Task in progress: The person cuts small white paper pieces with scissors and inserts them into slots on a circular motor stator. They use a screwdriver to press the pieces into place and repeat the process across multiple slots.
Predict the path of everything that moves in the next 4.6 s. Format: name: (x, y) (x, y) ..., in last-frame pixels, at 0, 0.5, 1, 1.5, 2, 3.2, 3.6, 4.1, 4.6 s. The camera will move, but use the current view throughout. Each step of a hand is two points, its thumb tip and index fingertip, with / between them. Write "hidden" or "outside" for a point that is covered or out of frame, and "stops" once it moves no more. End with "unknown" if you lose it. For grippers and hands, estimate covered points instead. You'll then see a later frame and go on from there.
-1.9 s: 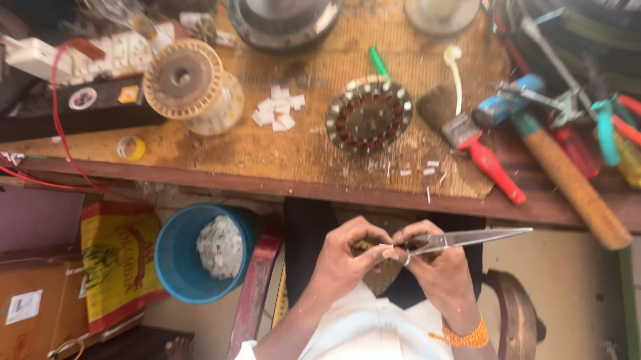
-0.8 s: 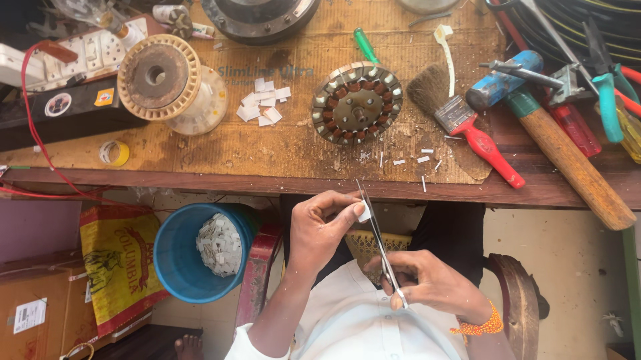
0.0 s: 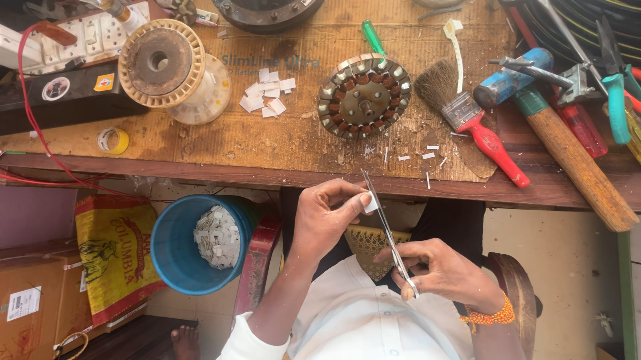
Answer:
steel scissors: (388, 233) (391, 235) (418, 236) (422, 217) (391, 237) (408, 225) (467, 152) (464, 144) (464, 144)
small white paper piece: (370, 203) (368, 203) (361, 197) (369, 199) (376, 208) (372, 202) (353, 223) (372, 228) (388, 238)
left hand: (368, 197)/(368, 195) (367, 197)/(367, 197) (358, 189)/(361, 189) (358, 204)/(369, 200) (370, 207)/(373, 198) (369, 196)/(374, 197) (344, 222)/(348, 223) (366, 228)/(360, 228) (383, 235)/(386, 232)
right hand: (399, 293)/(377, 265) (402, 287)/(383, 267) (414, 291)/(405, 276) (398, 285)/(385, 239) (388, 307)/(381, 269) (394, 282)/(388, 268) (474, 205)/(491, 169) (403, 234)/(399, 212) (395, 245)/(396, 237)

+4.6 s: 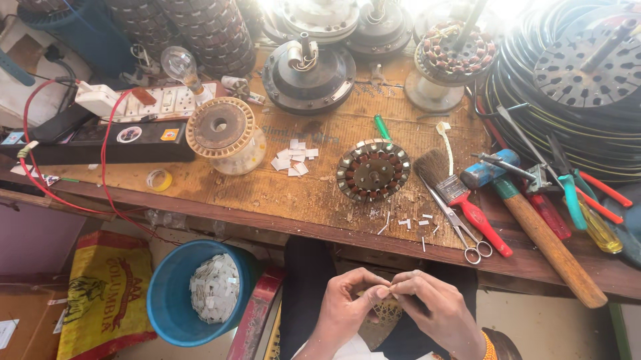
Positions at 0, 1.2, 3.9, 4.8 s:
small white paper piece: (390, 289) (404, 277) hidden (494, 304)
left hand: (386, 287)/(388, 286) (398, 283)/(400, 270) (399, 307)/(390, 295) (379, 175)/(368, 144)
right hand: (396, 296)/(397, 287) (405, 277)/(410, 267) unknown

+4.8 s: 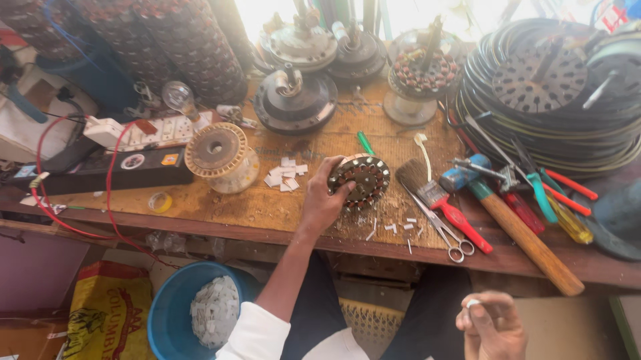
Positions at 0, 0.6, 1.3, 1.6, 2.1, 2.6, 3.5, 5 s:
round copper-wound motor stator: (360, 181) (382, 232) (377, 230) (375, 228) (375, 227) (379, 230) (380, 228) (369, 237)
small white paper piece: (473, 303) (407, 244) (389, 234) (382, 231) (384, 229) (382, 233) (388, 232) (369, 243)
left hand: (359, 186)/(347, 159) (369, 236)/(381, 213) (374, 237)/(381, 215) (368, 236)/(379, 217) (377, 237)/(378, 215) (376, 241)/(382, 218) (377, 238)/(383, 219) (376, 252)/(363, 221)
right hand: (474, 306)/(481, 296) (414, 238)/(418, 238) (396, 234)/(391, 228) (390, 232)/(392, 225) (393, 229)/(393, 223) (403, 242)/(387, 228) (408, 235)/(392, 226) (374, 247)/(380, 218)

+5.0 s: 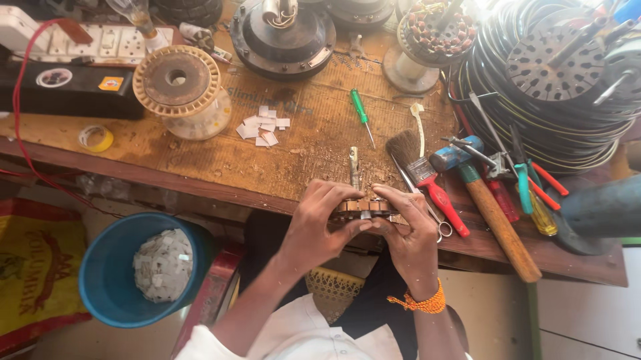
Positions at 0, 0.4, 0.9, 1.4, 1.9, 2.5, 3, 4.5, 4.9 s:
round copper-wound motor stator: (365, 208) (365, 209) (368, 211) (371, 215) (368, 219) (368, 217) (372, 197) (373, 172) (362, 175)
left hand: (373, 227)/(364, 191) (370, 220)/(355, 200) (372, 223)/(358, 201) (367, 229)/(359, 204) (374, 241)/(365, 217) (372, 236)/(364, 216) (357, 213)/(365, 176) (365, 181)/(374, 156) (367, 169)/(370, 134)
right hand: (368, 219)/(380, 188) (364, 223)/(373, 196) (367, 225)/(377, 202) (369, 224)/(378, 205) (375, 239)/(392, 203) (372, 232)/(382, 216) (392, 215)/(408, 192) (391, 197)/(387, 186) (441, 232)/(451, 221)

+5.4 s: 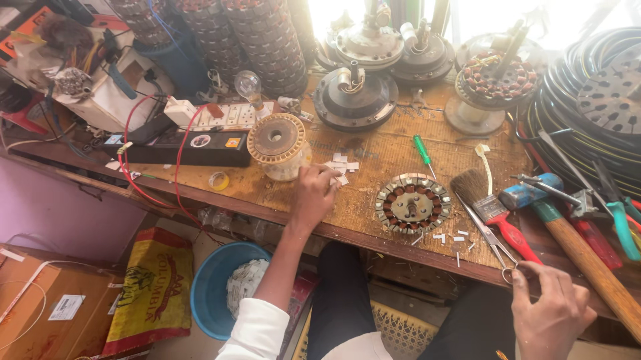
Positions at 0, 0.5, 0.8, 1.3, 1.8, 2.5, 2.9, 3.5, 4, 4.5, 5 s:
steel scissors: (491, 237) (491, 237) (491, 237) (491, 237) (495, 253) (484, 277) (475, 279) (457, 285) (441, 289) (423, 311) (421, 311)
small white paper piece: hidden hidden hidden hidden (361, 229) hidden hidden hidden (415, 274) (411, 271) (410, 272)
left hand: (338, 183)/(337, 175) (355, 221)/(348, 195) (355, 206)/(344, 184) (357, 202)/(344, 175) (370, 252)/(359, 224) (406, 272)/(411, 266) unknown
right hand: (515, 277)/(523, 275) (516, 281)/(525, 267) (518, 284)/(525, 270) (527, 285)/(532, 280) (515, 301)/(526, 275) (495, 281)/(508, 252) unknown

